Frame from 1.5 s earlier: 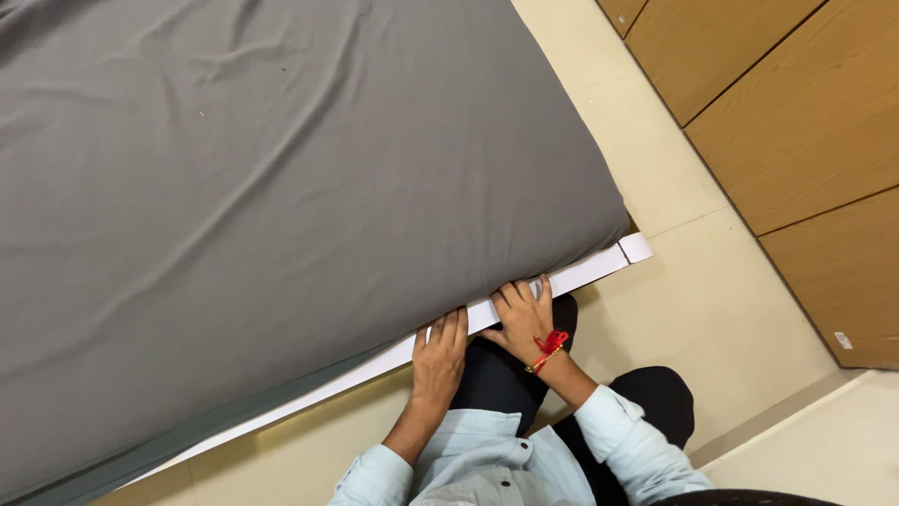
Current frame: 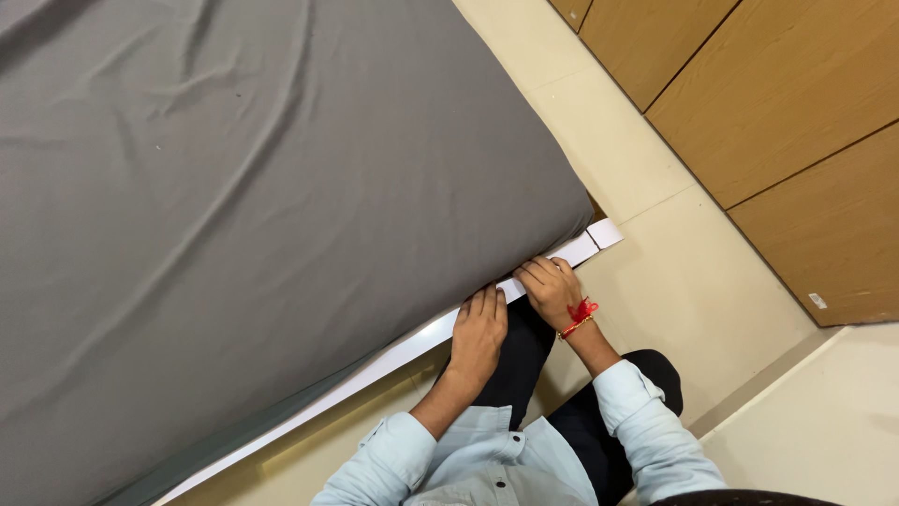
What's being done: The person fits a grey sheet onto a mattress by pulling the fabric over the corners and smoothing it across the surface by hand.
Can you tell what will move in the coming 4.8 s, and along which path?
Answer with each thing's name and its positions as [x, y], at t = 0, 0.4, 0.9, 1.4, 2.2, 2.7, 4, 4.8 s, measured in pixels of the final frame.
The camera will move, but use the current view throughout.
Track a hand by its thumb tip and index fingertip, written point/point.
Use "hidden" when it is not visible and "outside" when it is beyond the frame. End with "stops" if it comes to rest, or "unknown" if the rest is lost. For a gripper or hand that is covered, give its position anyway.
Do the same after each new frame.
grey bed sheet: [267, 211] [264, 208] [252, 205] [248, 210] [203, 261] [179, 308] [126, 246] [33, 227]
left hand: [490, 324]/[496, 287] [495, 322]/[502, 280] [481, 320]/[496, 291] [405, 299]/[358, 249] [388, 304]/[345, 262] [386, 299]/[342, 262] [144, 266]/[103, 228] outside
right hand: [523, 277]/[516, 270] [513, 284]/[517, 271] [515, 290]/[513, 268] [453, 267]/[454, 219] [503, 211]/[514, 171] [442, 227]/[431, 186] [462, 245]/[465, 194] [235, 359]/[226, 275]

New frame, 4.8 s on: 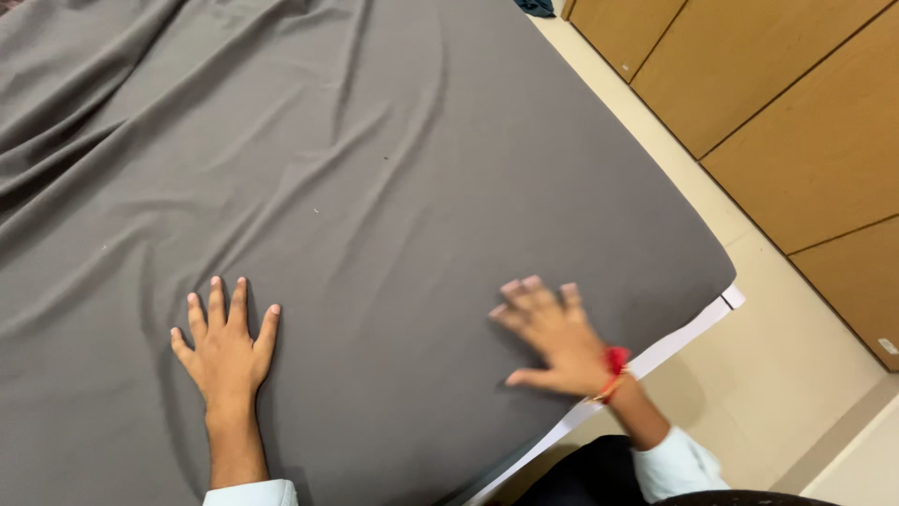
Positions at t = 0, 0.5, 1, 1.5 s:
grey bed sheet: [351, 274] [381, 293] [373, 347] [370, 335]
left hand: [279, 311]/[242, 282] [274, 307]/[235, 297] [311, 440]/[262, 411] [302, 425]/[260, 397]
right hand: [510, 381]/[502, 311] [508, 364]/[505, 300] [491, 373]/[484, 313] [502, 378]/[496, 318]

